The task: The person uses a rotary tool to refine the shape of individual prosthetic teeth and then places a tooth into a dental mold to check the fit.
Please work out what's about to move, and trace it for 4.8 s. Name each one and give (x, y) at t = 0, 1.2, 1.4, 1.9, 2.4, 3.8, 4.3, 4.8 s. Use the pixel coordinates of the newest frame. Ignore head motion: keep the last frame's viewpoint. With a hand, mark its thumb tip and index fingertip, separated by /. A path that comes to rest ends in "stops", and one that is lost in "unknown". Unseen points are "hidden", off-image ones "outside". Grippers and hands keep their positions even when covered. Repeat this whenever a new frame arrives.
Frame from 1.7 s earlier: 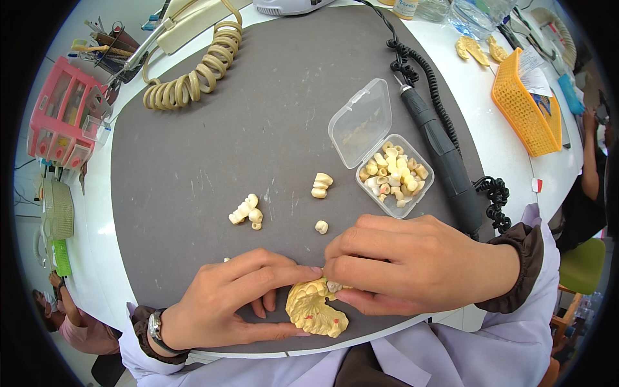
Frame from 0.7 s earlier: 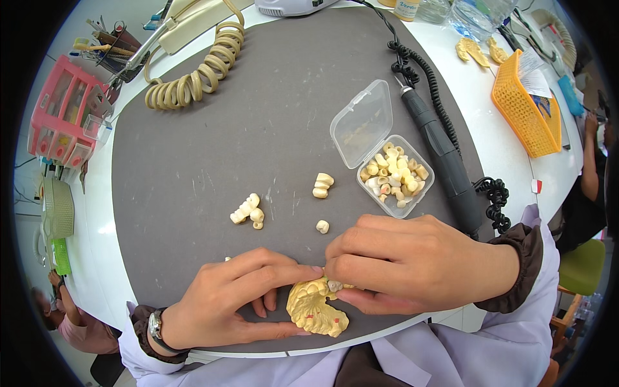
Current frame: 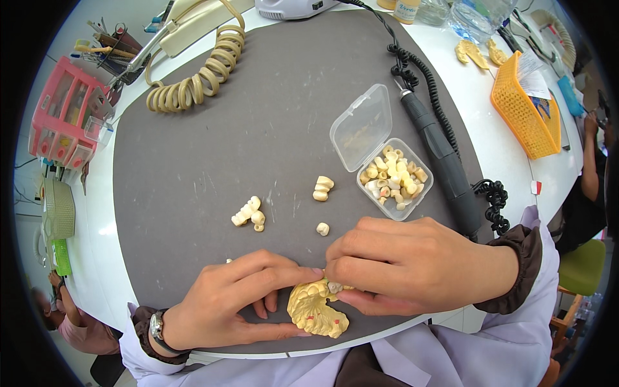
single off-white prosthetic tooth: (335, 287) (334, 287) (333, 287) (334, 289) (340, 293) (341, 296) stops
right hand: (355, 293)/(338, 274) (356, 290)/(343, 276) (356, 291)/(339, 275) (354, 293)/(333, 277) (354, 295)/(340, 279) (353, 287)/(354, 282) (354, 292)/(349, 286) (356, 296)/(349, 289)

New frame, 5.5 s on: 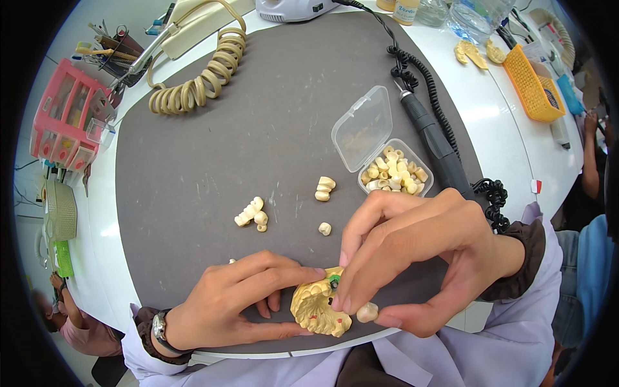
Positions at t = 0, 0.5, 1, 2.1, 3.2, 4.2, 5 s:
single off-white prosthetic tooth: (367, 313) (361, 304) (338, 288) (340, 290) hidden hidden hidden
left hand: (302, 334)/(309, 283) (302, 328)/(321, 275) (303, 332)/(314, 284) (303, 326)/(322, 274) (303, 327)/(316, 268) (305, 330)/(314, 276) unknown
right hand: (380, 316)/(358, 307) (370, 307)/(354, 297) (348, 286)/(355, 285) (350, 293)/(343, 298) (358, 294)/(351, 287) (367, 268)/(341, 252) (352, 281)/(346, 275)

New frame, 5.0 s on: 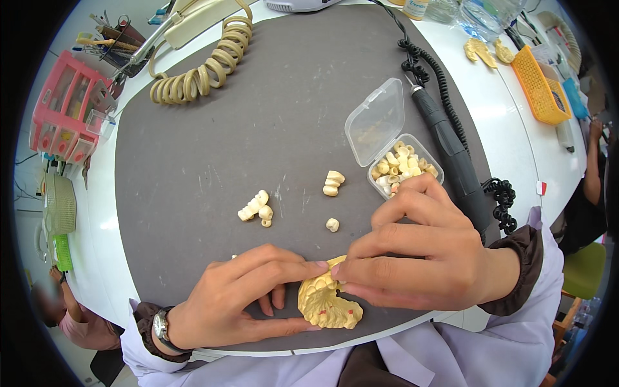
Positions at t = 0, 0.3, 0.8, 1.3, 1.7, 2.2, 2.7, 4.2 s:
yellow dental mold: hidden hidden (329, 297) (334, 294) (335, 295) (333, 295) (333, 293) (328, 321)
single off-white prosthetic tooth: hidden (341, 280) (343, 277) (352, 289) (360, 304) (357, 305) (355, 301) (338, 285)
right hand: (358, 279)/(353, 273) (356, 281)/(350, 271) (360, 282)/(350, 267) (370, 286)/(348, 261) (367, 287)/(360, 258) (366, 294)/(352, 265) (362, 290)/(343, 255) (355, 333)/(362, 296)

